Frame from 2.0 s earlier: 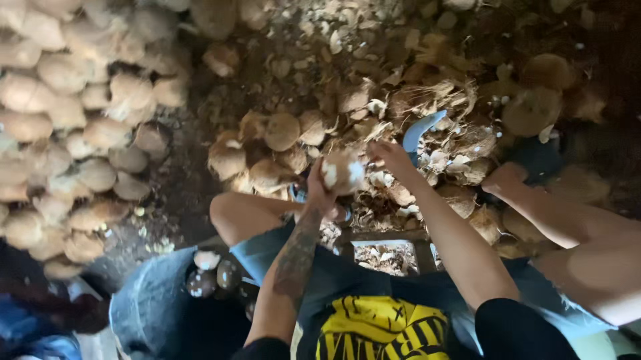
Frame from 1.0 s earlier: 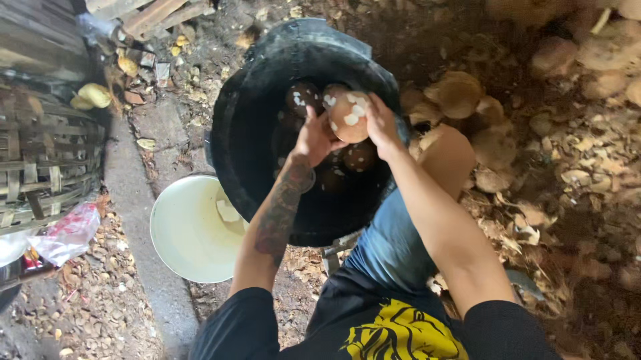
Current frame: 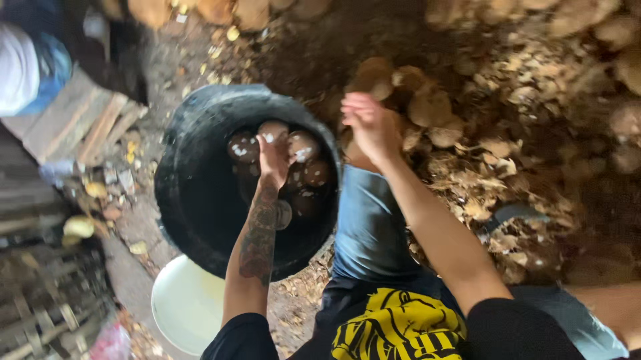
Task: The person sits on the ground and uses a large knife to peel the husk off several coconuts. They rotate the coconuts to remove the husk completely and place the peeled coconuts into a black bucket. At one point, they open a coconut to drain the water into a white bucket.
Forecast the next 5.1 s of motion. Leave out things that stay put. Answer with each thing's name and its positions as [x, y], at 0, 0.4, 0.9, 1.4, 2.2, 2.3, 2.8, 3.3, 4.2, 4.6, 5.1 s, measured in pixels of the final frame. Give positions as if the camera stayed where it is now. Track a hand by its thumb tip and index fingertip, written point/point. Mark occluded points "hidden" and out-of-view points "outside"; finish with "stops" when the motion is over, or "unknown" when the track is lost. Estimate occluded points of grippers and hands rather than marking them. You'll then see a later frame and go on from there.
large curved knife: [509, 214] [509, 214] [509, 214] [510, 225] [510, 224] [526, 224] outside [550, 271] [493, 240] [504, 214] [527, 218]
brown husked coconut: [373, 78] [373, 78] [381, 79] [370, 87] [420, 61] [449, 71] [449, 192] [453, 187] [433, 170] [423, 184] [474, 208]
left hand: [256, 132]/[290, 128] [314, 68]/[321, 73] [420, 85]/[409, 78] [392, 106]/[380, 64] [466, 46]/[440, 29] [466, 44]/[465, 50] [467, 174]/[450, 177] [462, 169]/[445, 174] [434, 151]/[440, 157] [466, 170]/[455, 178] [496, 209]/[480, 215]
right hand: [343, 115]/[345, 98] [524, 181]/[531, 176] [503, 190]/[507, 188] [479, 230]/[490, 234] [491, 250]/[496, 249] [500, 249]/[497, 252] [528, 302]/[533, 309] [496, 274]/[491, 283] [466, 251]/[466, 253] [477, 224]/[494, 235] [548, 260]/[541, 222]

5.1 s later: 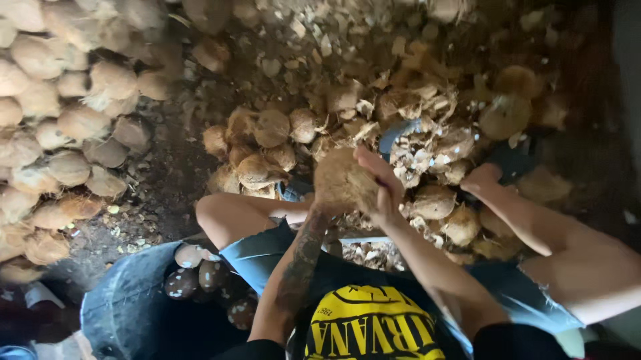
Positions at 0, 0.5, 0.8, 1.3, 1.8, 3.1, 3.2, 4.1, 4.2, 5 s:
large curved knife: [393, 136] [393, 136] [393, 136] [393, 136] [393, 136] [438, 260] [386, 254] [398, 266] [356, 213] [364, 238]
brown husked coconut: [343, 178] [350, 198] [339, 183] [287, 153] [317, 167] [323, 174] stops
tuft of coconut husk fiber: hidden hidden [360, 218] [470, 138] [437, 94] hidden hidden hidden hidden hidden
left hand: [356, 163]/[352, 177] [334, 172]/[356, 180] [310, 155]/[337, 160] [275, 162]/[299, 160] [286, 150]/[309, 142] [299, 161]/[317, 161] [301, 165]/[319, 162] [306, 163]/[321, 160] [303, 161]/[321, 159] [304, 165]/[315, 161]
right hand: [382, 193]/[357, 167] [347, 204]/[348, 225] [347, 222]/[346, 253] [477, 135]/[456, 147] [450, 110]/[462, 119] [384, 267]/[385, 262] [373, 250]/[372, 251] [377, 260]/[376, 269] [365, 245]/[369, 244] [370, 289]/[375, 295]

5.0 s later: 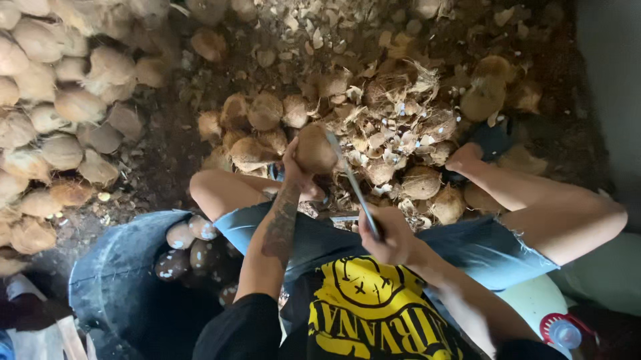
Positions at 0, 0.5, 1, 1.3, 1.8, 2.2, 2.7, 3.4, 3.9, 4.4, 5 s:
large curved knife: [353, 182] [360, 174] [346, 172] [351, 169] [376, 168] [353, 185] [389, 208] [362, 193] [356, 190] [358, 190] [440, 269]
brown husked coconut: [317, 149] [319, 148] [316, 151] [315, 148] [311, 147] [313, 147] [319, 150] [315, 152] [319, 151] [324, 155] [324, 160]
left hand: [297, 138]/[307, 137] [295, 140]/[313, 140] [293, 142]/[312, 141] [289, 138]/[312, 133] [289, 132]/[305, 129] [291, 139]/[306, 138] [296, 136]/[313, 137] [289, 135]/[309, 133] [300, 139]/[314, 140] [307, 138]/[322, 143] [305, 144]/[325, 146]
right hand: [359, 241]/[364, 246] [355, 224]/[358, 217] [365, 222]/[358, 215] [353, 241]/[362, 247] [367, 206]/[377, 219] [354, 214]/[360, 210] [359, 212]/[365, 217] [362, 225]/[370, 227] [357, 216]/[365, 228] [361, 215]/[364, 219] [375, 223]/[374, 229]

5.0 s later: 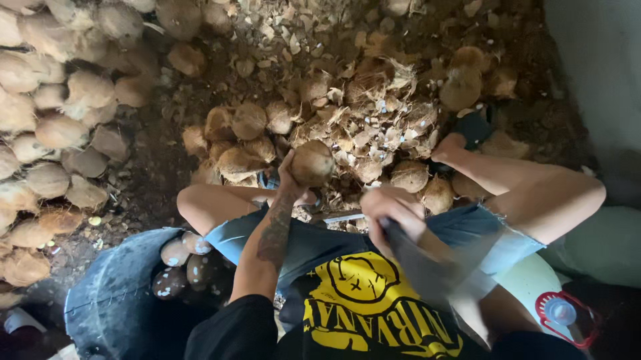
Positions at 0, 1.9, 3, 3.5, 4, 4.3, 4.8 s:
large curved knife: [431, 262] [340, 175] [481, 242] [406, 172] [362, 176] [347, 190] [417, 231]
brown husked coconut: [311, 164] [303, 158] [307, 155] [312, 161] [307, 152] [297, 152] [311, 156]
left hand: [290, 150]/[311, 150] [277, 144]/[295, 148] [285, 147]/[301, 145] [290, 147]/[306, 147] [281, 147]/[295, 147] [271, 148]/[287, 143] [292, 142]/[309, 141]
right hand: [363, 222]/[364, 228] [354, 215]/[360, 219] [370, 226]/[380, 239] [366, 210]/[369, 213] [356, 210]/[360, 216] [348, 215]/[354, 216] [361, 213]/[362, 208]

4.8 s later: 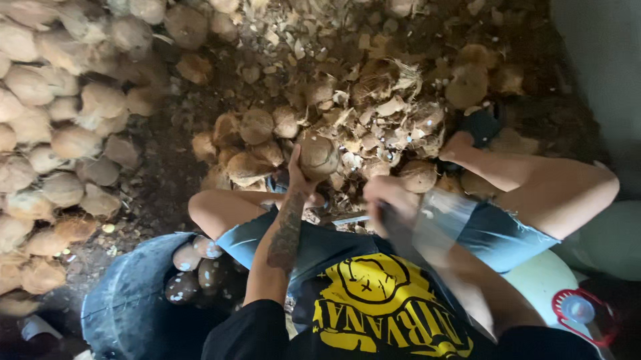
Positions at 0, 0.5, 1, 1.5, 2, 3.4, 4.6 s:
large curved knife: [426, 228] [448, 219] [399, 173] [368, 169] [360, 165] [334, 174] [338, 174]
left hand: [298, 143]/[315, 142] [293, 147]/[316, 142] [292, 147]/[312, 147] [280, 147]/[306, 137] [286, 133]/[304, 137] [288, 144]/[307, 147] [296, 146]/[305, 148]
right hand: [369, 211]/[369, 207] [371, 215]/[372, 217] [373, 202]/[378, 210] [367, 206]/[379, 216] [365, 203]/[385, 217] [361, 207]/[364, 204] [362, 220]/[358, 213]

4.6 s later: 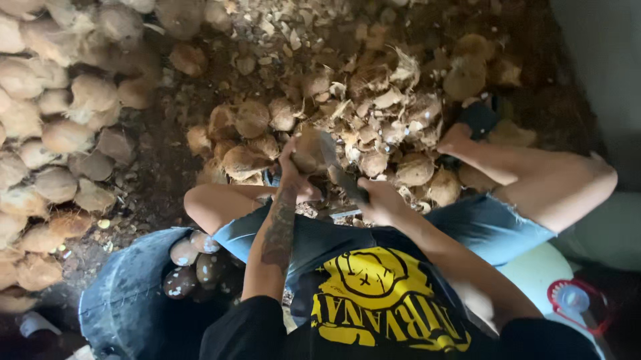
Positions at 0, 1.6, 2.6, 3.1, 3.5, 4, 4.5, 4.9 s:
large curved knife: [337, 168] [427, 186] [387, 158] [361, 154] [346, 182] [354, 183] [458, 200] [351, 157]
brown husked coconut: [311, 150] [312, 151] [305, 151] [302, 155] [304, 147] [313, 151] [324, 163] [307, 152]
left hand: [294, 139]/[303, 141] [290, 136]/[307, 140] [277, 138]/[296, 135] [274, 143]/[296, 141] [284, 145]/[295, 138] [294, 142]/[304, 142] [316, 151]/[325, 155] [291, 145]/[306, 139]
right hand: [360, 215]/[356, 208] [393, 186]/[393, 184] [387, 196]/[396, 202] [367, 199]/[384, 208] [350, 213]/[351, 204] [357, 208]/[358, 199] [367, 210]/[369, 210] [364, 211]/[380, 220]

